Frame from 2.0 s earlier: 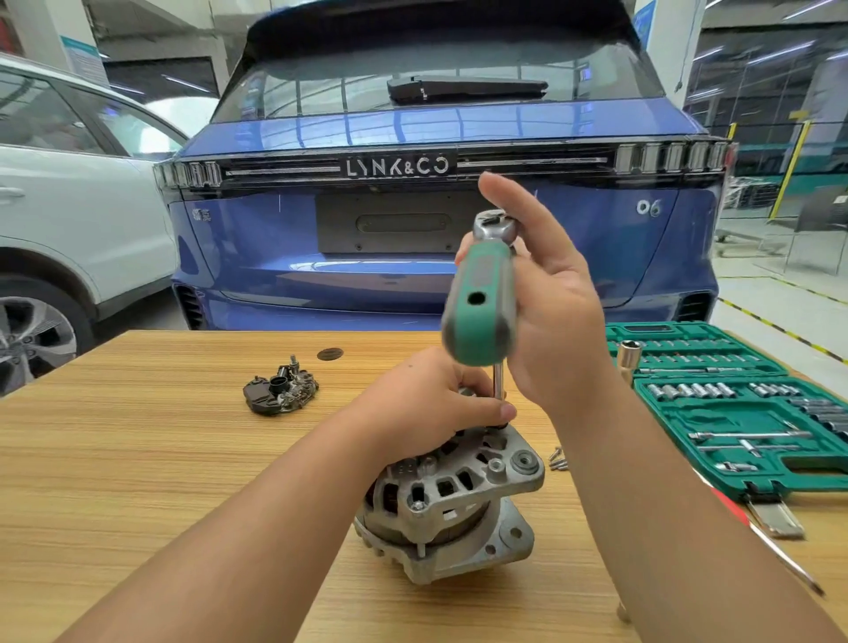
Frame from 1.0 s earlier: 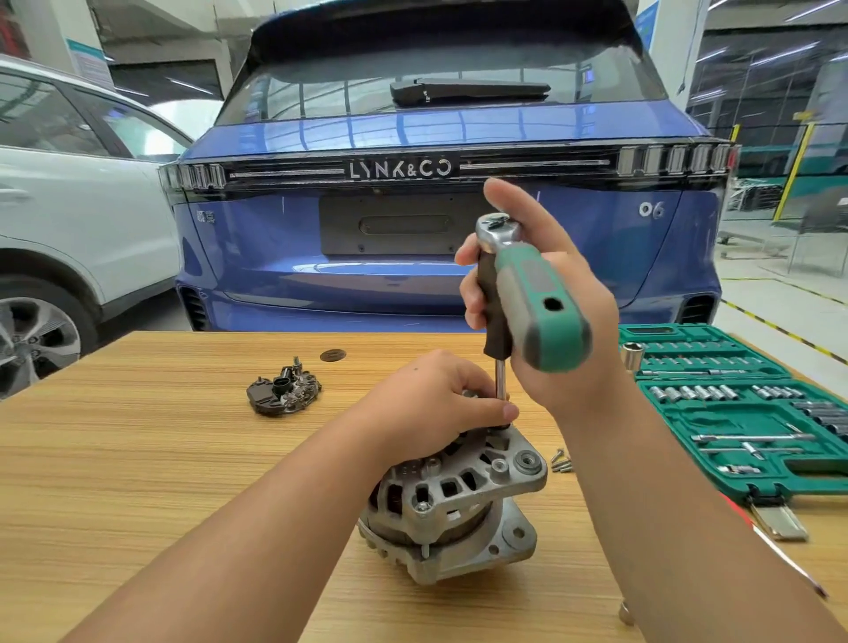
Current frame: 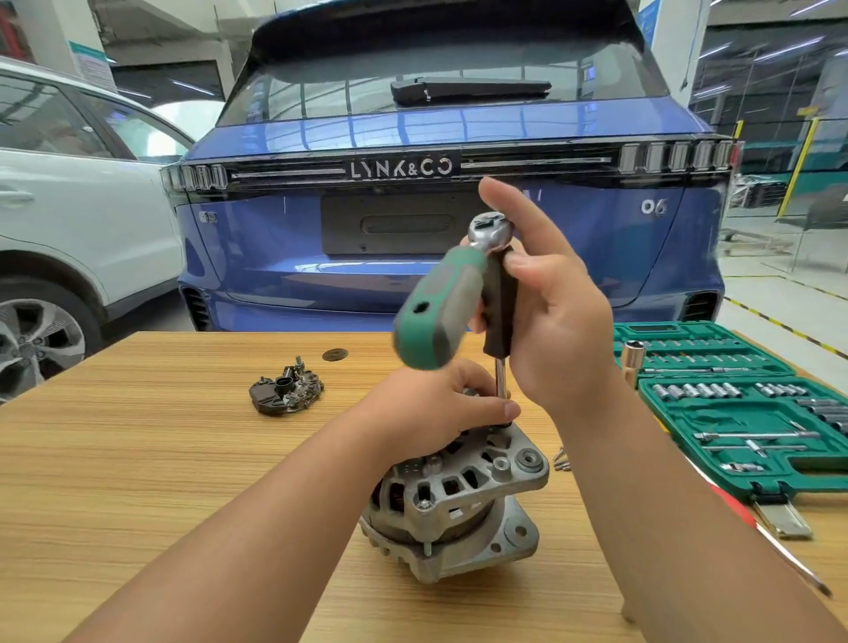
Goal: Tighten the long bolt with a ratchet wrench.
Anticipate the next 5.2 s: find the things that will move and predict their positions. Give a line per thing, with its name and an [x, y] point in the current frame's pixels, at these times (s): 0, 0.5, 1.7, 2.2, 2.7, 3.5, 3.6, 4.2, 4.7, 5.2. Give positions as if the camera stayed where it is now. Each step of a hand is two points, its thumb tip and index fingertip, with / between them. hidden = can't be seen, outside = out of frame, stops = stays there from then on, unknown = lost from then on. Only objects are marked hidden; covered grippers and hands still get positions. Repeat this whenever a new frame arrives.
green-handled ratchet wrench: [457, 278] [400, 237] [452, 195] [569, 268] [594, 272] [680, 266] [711, 255] [646, 368] [680, 473] [709, 503]
black-handled socket driver: [498, 331] [506, 336] [518, 339] [498, 281] [501, 374] [501, 317] [502, 316] [405, 377] [412, 427] [446, 431]
silver alternator: [453, 496] [451, 496] [453, 497] [453, 495] [452, 496] [441, 516] stops
left hand: [518, 405]/[498, 415] [516, 406]/[499, 419] [520, 409]/[506, 423] [516, 405]/[514, 408] [520, 423]/[514, 411] [542, 382]/[531, 401] [534, 366]/[525, 400] [467, 389]/[455, 422] [441, 430]/[452, 457] [448, 451]/[456, 464]
right hand: [500, 256]/[477, 187] [482, 220]/[485, 215] [493, 220]/[497, 234] [456, 250]/[469, 199] [463, 244]/[463, 256] [511, 186]/[523, 148] [516, 171]/[532, 140] [421, 235]/[440, 257] [532, 300]/[464, 322] [559, 343]/[521, 350]

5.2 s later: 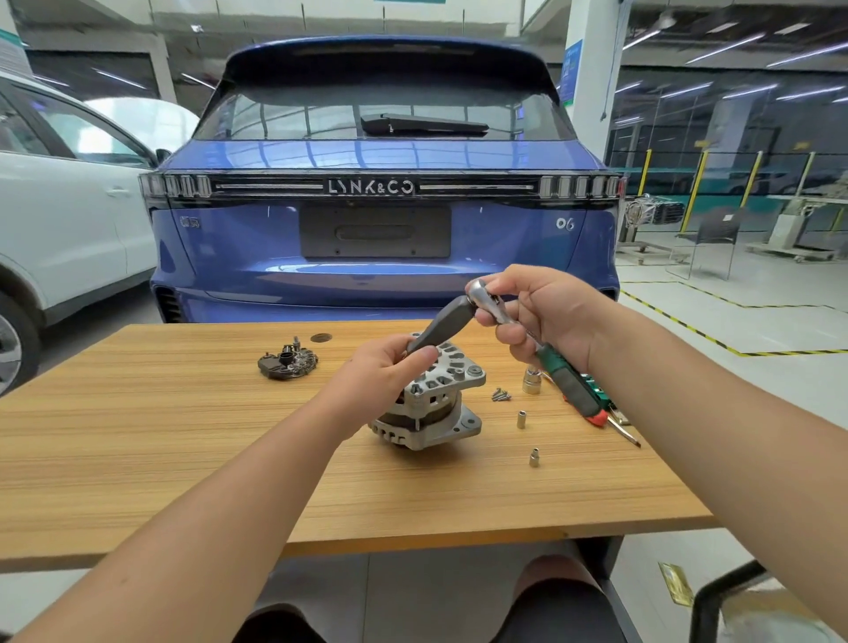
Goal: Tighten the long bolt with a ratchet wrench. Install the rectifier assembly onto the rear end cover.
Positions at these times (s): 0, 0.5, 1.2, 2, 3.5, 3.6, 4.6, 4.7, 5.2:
green-handled ratchet wrench: [546, 355] [595, 407] hidden hidden hidden hidden hidden hidden hidden
black-handled socket driver: [435, 331] [500, 298] [549, 357] [559, 388] [572, 460] [563, 445] stops
left hand: [435, 345]/[436, 362] [497, 312]/[494, 337] [537, 374]/[551, 392] [543, 396]/[531, 420] [535, 427]/[518, 431] [536, 429]/[520, 427] [372, 420]/[364, 437] [368, 381]/[362, 412] [387, 375]/[392, 390]
right hand: [484, 290]/[468, 297] [573, 362]/[558, 353] [559, 380]/[562, 391] [593, 332]/[572, 350] [537, 422]/[563, 426] [534, 396]/[564, 412] [456, 323]/[472, 310] [445, 342]/[461, 340] [445, 363]/[437, 376]

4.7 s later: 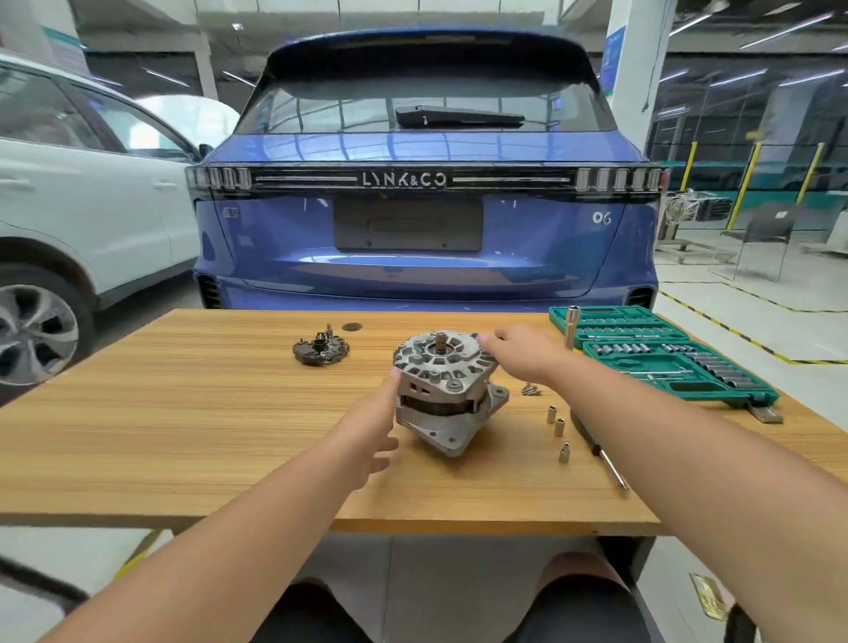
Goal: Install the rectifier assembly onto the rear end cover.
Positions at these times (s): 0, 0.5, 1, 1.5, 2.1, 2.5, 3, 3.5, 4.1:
silver alternator: [447, 390] [446, 389] [419, 366] stops
round black rectifier assembly: [321, 349] [321, 349] [321, 349] [321, 349] [324, 347] [327, 362] [335, 418] [325, 436] [323, 443]
left hand: [401, 368]/[393, 399] [419, 364]/[423, 378] [396, 344]/[391, 355] [335, 387]/[308, 373] [358, 352]/[339, 334] [350, 365]/[340, 350] [366, 430]/[354, 403] [329, 451]/[307, 398] [313, 473]/[310, 433]
right hand: [477, 333]/[493, 332] [476, 354]/[468, 367] [454, 333]/[444, 348] [494, 350]/[469, 367] [496, 349]/[467, 363] [493, 349]/[466, 363] [508, 371]/[489, 385] [352, 471]/[356, 424] [328, 464]/[331, 422]

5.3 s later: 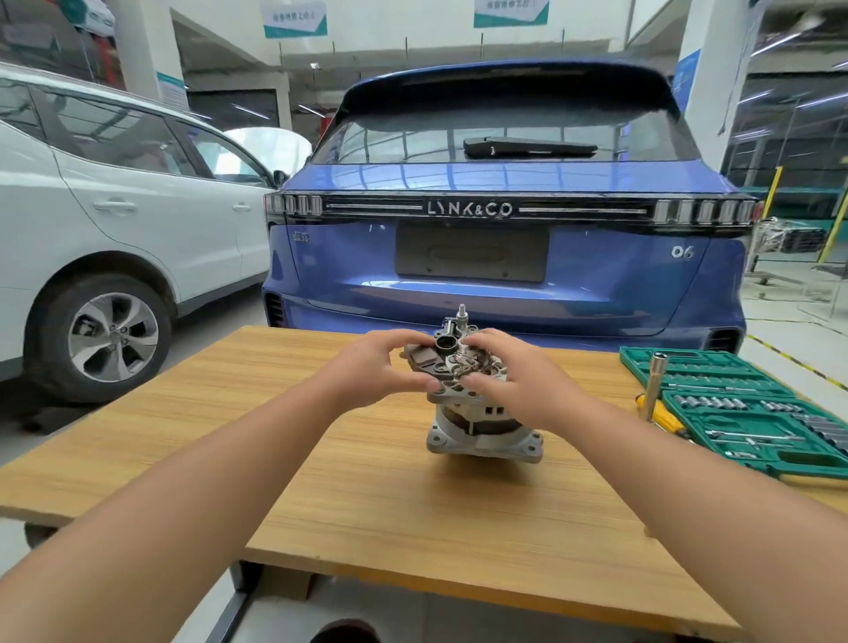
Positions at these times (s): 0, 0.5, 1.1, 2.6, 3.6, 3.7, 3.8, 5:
round black rectifier assembly: [450, 354] [487, 356] [489, 363] stops
left hand: [442, 382]/[440, 339] [482, 378]/[482, 344] [482, 380]/[477, 346] [480, 368]/[481, 348] stops
right hand: [461, 377]/[460, 334] [501, 373]/[500, 340] [500, 378]/[498, 346] [500, 382]/[499, 353] [533, 342]/[523, 333] [568, 338]/[559, 337] [592, 370]/[584, 374] [573, 397]/[572, 388]

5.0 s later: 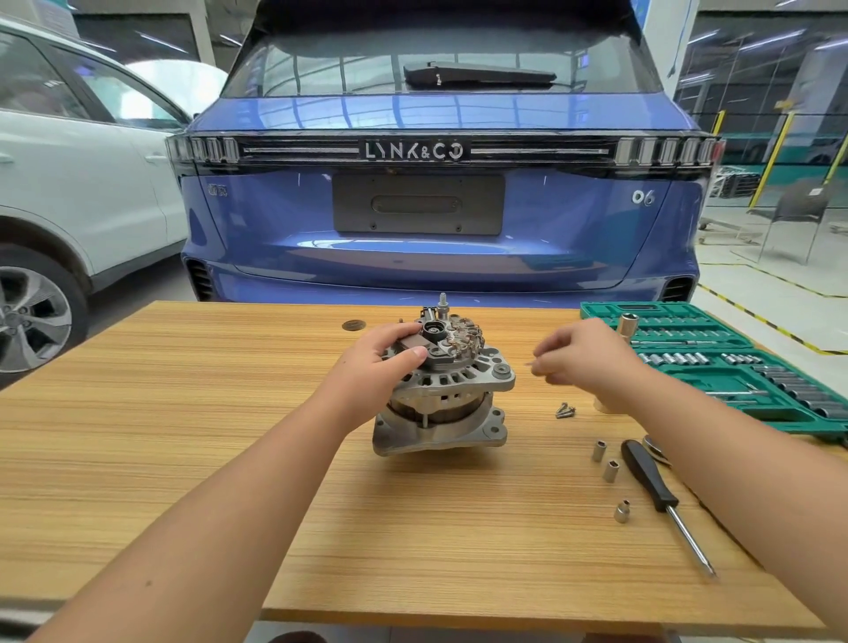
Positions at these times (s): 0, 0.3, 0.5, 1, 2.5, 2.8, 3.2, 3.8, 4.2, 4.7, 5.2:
small silver screw: [529, 365] [473, 326] [437, 332] [434, 336] [432, 345] stops
right hand: [533, 369]/[533, 360] [479, 327]/[469, 313] [442, 329]/[433, 322] [439, 330]/[424, 330] [437, 338]/[438, 321] [438, 338]/[440, 321] [437, 338]/[441, 320] [433, 338]/[434, 321] [434, 337]/[439, 317] [435, 339]/[446, 327] [442, 341]/[440, 335]

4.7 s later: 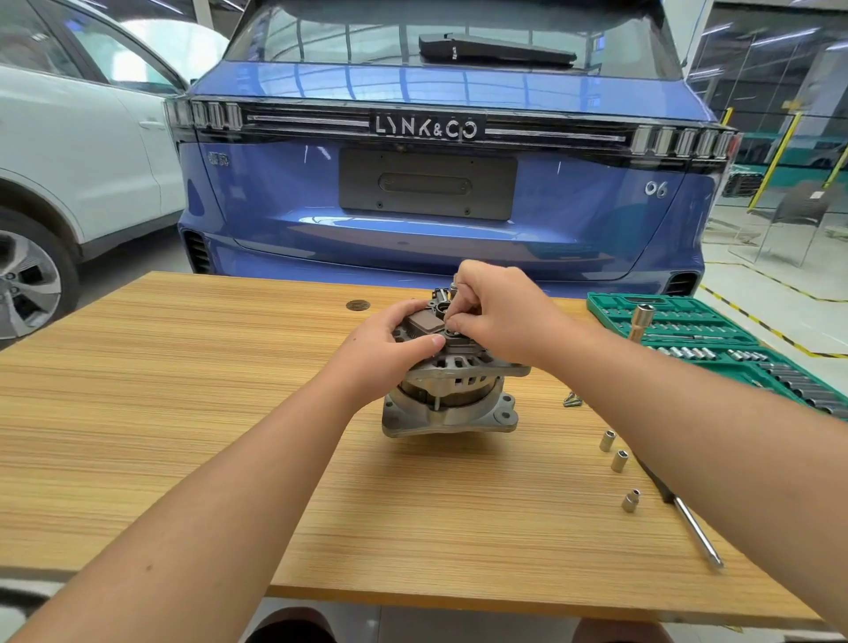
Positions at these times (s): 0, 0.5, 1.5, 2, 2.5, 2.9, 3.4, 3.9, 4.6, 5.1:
silver alternator: [452, 388] [452, 388] [452, 388] [457, 385] [458, 385] [463, 385] [471, 385] [459, 378] stops
small silver screw: hidden hidden hidden hidden hidden [572, 398] [552, 318] [499, 299] [455, 322] [471, 322]
left hand: [444, 337]/[433, 296] [445, 336]/[435, 299] [444, 345]/[429, 291] [443, 346]/[416, 282] [441, 345]/[414, 284] [444, 334]/[404, 282] [462, 341]/[402, 294] [444, 373]/[405, 326] [460, 383]/[420, 359] [462, 381]/[429, 355]
right hand: [451, 320]/[466, 308] [458, 323]/[458, 316] [531, 268]/[509, 271] [597, 392]/[580, 384] [588, 401]/[574, 404] [581, 398]/[580, 399] [565, 322]/[550, 318] [506, 302]/[503, 279] [460, 317]/[453, 311] [480, 318]/[467, 314]

